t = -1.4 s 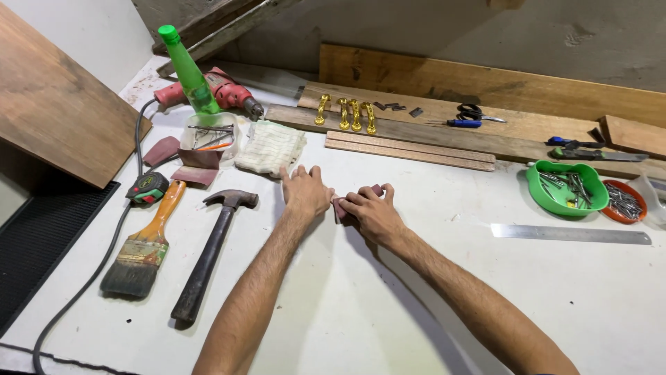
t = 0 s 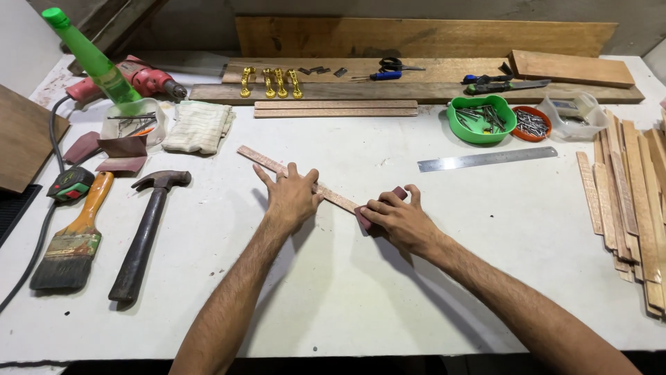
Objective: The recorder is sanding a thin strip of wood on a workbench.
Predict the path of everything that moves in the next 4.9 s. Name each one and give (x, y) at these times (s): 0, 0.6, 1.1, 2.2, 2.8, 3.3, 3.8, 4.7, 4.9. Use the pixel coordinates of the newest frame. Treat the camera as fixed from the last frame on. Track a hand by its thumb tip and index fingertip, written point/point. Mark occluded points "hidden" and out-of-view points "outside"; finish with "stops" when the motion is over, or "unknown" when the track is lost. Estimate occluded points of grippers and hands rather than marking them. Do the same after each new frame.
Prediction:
thin wooden strip: (323, 192) (333, 189) (332, 176) (317, 169) (288, 159) (267, 150) (252, 148) (292, 168) (312, 172)
maroon sandpaper block: (379, 209) (405, 218) (426, 205) (354, 166) (315, 152) (297, 147) (277, 143) (251, 128) (260, 128)
left hand: (320, 197)/(312, 182) (362, 209)/(361, 203) (366, 190)/(362, 187) (287, 163)/(287, 160) (276, 161)/(281, 162) (252, 143)/(255, 142) (236, 146)/(237, 146) (235, 145)/(226, 134) (238, 145)/(227, 134)
right hand: (381, 227)/(363, 211) (405, 241)/(386, 219) (431, 219)/(409, 206) (355, 181)/(338, 170) (317, 169)/(300, 156) (297, 161)/(283, 151) (276, 156)/(263, 145) (245, 144)/(236, 134) (253, 141)/(242, 134)

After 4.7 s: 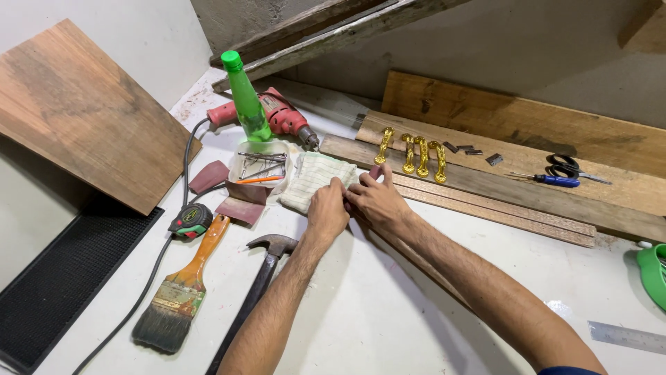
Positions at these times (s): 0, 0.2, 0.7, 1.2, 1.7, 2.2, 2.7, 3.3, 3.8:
thin wooden strip: (401, 250) (424, 265) (423, 266) (431, 277) (425, 273) (410, 266) (394, 256) (431, 279) (411, 280)
maroon sandpaper block: (366, 191) (377, 195) (498, 263) (556, 331) (528, 321) (452, 279) (454, 274) (356, 230) (363, 231)
left hand: (346, 206)/(341, 192) (350, 208)/(343, 194) (412, 274)/(425, 256) (429, 279)/(433, 274) (430, 279)/(434, 275) (426, 277)/(436, 271) (331, 227)/(331, 217) (318, 228)/(326, 210) (324, 229)/(330, 210)
right hand: (355, 205)/(348, 192) (366, 208)/(356, 195) (505, 275)/(471, 263) (558, 347)/(530, 325) (539, 341)/(504, 323) (452, 299)/(433, 279) (460, 294)/(429, 275) (363, 245)/(339, 228) (352, 249)/(346, 229)

